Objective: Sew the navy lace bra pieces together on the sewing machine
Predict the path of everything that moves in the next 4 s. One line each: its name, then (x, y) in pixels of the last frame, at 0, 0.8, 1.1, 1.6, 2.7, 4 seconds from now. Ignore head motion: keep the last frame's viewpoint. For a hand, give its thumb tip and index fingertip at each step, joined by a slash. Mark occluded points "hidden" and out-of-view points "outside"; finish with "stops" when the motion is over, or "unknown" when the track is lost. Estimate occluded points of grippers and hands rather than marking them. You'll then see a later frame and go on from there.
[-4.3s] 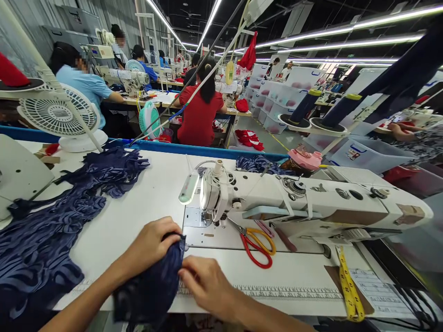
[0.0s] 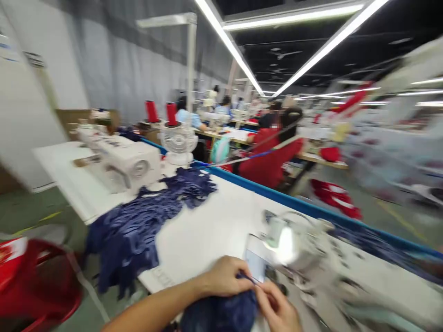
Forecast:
navy lace bra piece: (221, 312) (236, 305) (236, 304) (237, 305) (242, 292) (245, 297)
left hand: (251, 280)/(256, 281) (257, 271)/(256, 272) (258, 272)/(256, 274) (256, 269)/(256, 273) (261, 261)/(259, 264) (264, 267)/(260, 264)
right hand: (260, 289)/(258, 293) (272, 301)/(268, 288) (268, 302)/(268, 288) (268, 301)/(268, 288) (274, 293)/(270, 275) (282, 299)/(271, 286)

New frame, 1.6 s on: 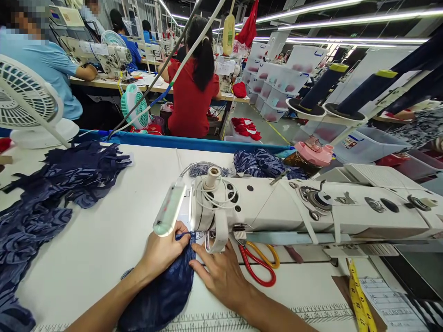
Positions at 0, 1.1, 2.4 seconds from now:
navy lace bra piece: (163, 289) (166, 274) (167, 279)
left hand: (183, 234)/(183, 237) (185, 225)/(183, 229) (187, 230)/(181, 232)
right hand: (194, 260)/(194, 246) (198, 248)/(194, 234) (204, 250)/(195, 244)

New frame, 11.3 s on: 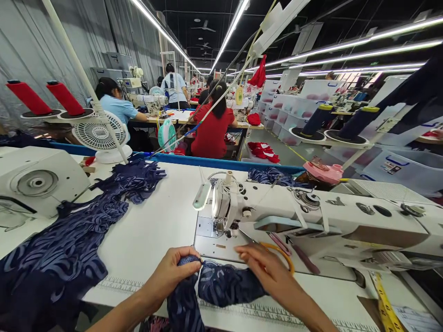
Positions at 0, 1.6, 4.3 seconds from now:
navy lace bra piece: (227, 284) (227, 284) (214, 257)
scissors with red and yellow handles: (271, 252) (228, 293) (267, 259)
left hand: (203, 264)/(201, 264) (194, 264)/(198, 267) (189, 259)/(193, 266)
right hand: (244, 257)/(234, 253) (218, 295)/(233, 305) unknown

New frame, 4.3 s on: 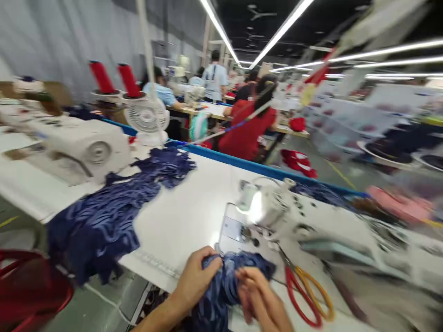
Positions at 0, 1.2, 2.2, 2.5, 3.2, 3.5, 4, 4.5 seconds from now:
navy lace bra piece: (211, 302) (225, 316) (231, 319) (231, 321) (229, 324) (230, 326) (234, 328) (234, 329)
navy lace bra piece: (249, 266) (264, 274) stops
left hand: (220, 259)/(222, 266) (234, 274)/(232, 278) (233, 285)/(233, 286) (233, 282)/(231, 287) (234, 284)/(231, 289) (235, 284)/(231, 288) (240, 283)/(235, 290) (238, 285)/(235, 289)

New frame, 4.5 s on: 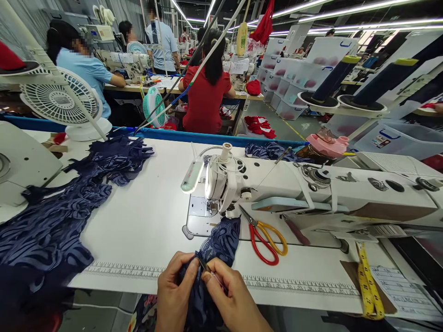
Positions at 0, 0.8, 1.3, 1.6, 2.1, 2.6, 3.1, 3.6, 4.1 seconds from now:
small pink thread snips: (206, 267) (205, 265) (207, 268) (209, 269) (215, 252) (211, 267) hidden hidden hidden
left hand: (199, 261)/(200, 264) (199, 261)/(198, 267) (196, 263)/(197, 266) (196, 261)/(197, 267) (198, 260)/(192, 274) (201, 259)/(201, 265) (201, 262)/(200, 265) (200, 261)/(201, 265) (202, 265)/(204, 264)
right hand: (203, 272)/(212, 288) (202, 269)/(210, 286) (204, 273)/(210, 287) (208, 273)/(214, 285) (206, 252)/(217, 264) (211, 268)/(214, 280) (205, 268)/(211, 288) (205, 267)/(207, 286) (209, 262)/(206, 282)

